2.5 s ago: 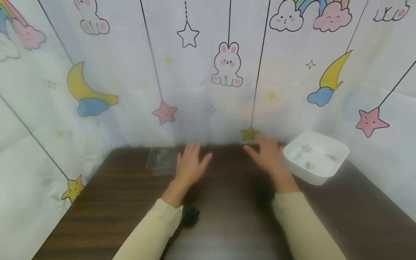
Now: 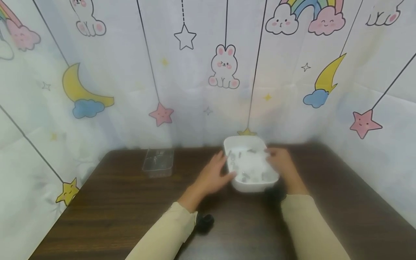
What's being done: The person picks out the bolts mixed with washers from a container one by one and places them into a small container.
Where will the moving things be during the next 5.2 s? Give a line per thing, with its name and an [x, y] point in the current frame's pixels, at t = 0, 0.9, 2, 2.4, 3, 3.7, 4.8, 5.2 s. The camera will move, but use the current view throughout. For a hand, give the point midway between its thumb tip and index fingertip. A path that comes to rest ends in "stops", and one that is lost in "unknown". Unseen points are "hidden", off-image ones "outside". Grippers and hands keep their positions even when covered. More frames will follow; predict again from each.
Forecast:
white plastic tub: [250, 164] [223, 165] [219, 162] stops
left hand: [233, 163] [208, 170] [203, 168] [205, 166] [190, 163] [191, 166] [205, 167] [205, 167]
right hand: [269, 154] [244, 156] [239, 154] [241, 152] [232, 152] [216, 172] [215, 171] [212, 166]

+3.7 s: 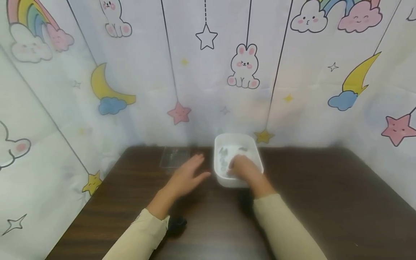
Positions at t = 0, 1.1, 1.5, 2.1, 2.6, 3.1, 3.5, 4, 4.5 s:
small metal bolt: hidden hidden hidden [225, 160] [217, 154] [188, 157] [184, 160] [182, 167] [183, 167]
left hand: [207, 166] [222, 167] [221, 167] [219, 167] [188, 160] [166, 159] [167, 159] [173, 162] unknown
right hand: [232, 173] [231, 171] [228, 167] [226, 163] [218, 153] [192, 156] [186, 159] [184, 168] [184, 169]

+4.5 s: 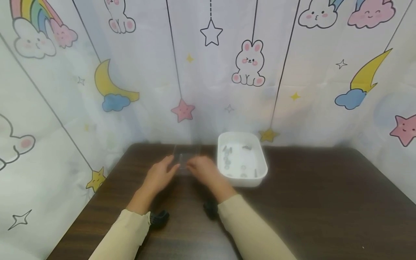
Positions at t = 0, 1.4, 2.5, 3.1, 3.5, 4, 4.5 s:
small metal bolt: [186, 165] hidden hidden [194, 150] stops
right hand: [187, 167] [188, 167] [189, 168] [194, 159] [208, 154] [233, 162] [242, 175]

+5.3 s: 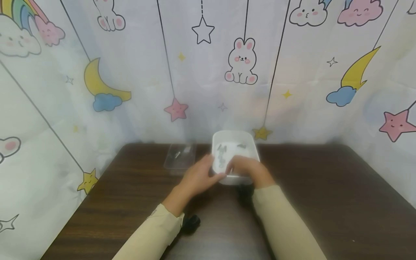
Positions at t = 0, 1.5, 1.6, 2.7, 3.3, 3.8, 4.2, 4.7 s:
small metal bolt: hidden hidden hidden [226, 161] [222, 153] [220, 150] [212, 150] [190, 154]
left hand: [221, 166] [221, 165] [221, 165] [220, 165] [221, 165] [216, 160] [199, 153] [177, 156]
right hand: [234, 175] [235, 170] [235, 171] [230, 164] [224, 153] [222, 150] [215, 149] [193, 154]

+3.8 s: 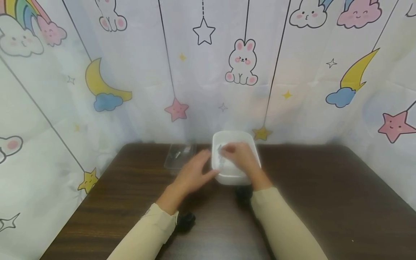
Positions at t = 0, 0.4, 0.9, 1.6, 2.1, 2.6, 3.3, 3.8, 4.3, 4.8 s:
small metal bolt: [220, 150] [213, 150] [190, 154] [181, 164] hidden hidden hidden hidden hidden hidden
left hand: [216, 160] [199, 153] [177, 156] [171, 160] unknown
right hand: [222, 150] [215, 149] [193, 154] [182, 166] stops

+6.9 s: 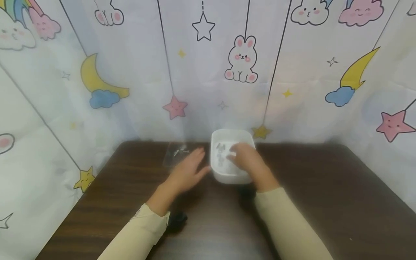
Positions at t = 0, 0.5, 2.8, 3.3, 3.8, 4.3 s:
left hand: [208, 160] [218, 162] stops
right hand: [230, 154] [237, 169] [222, 172] unknown

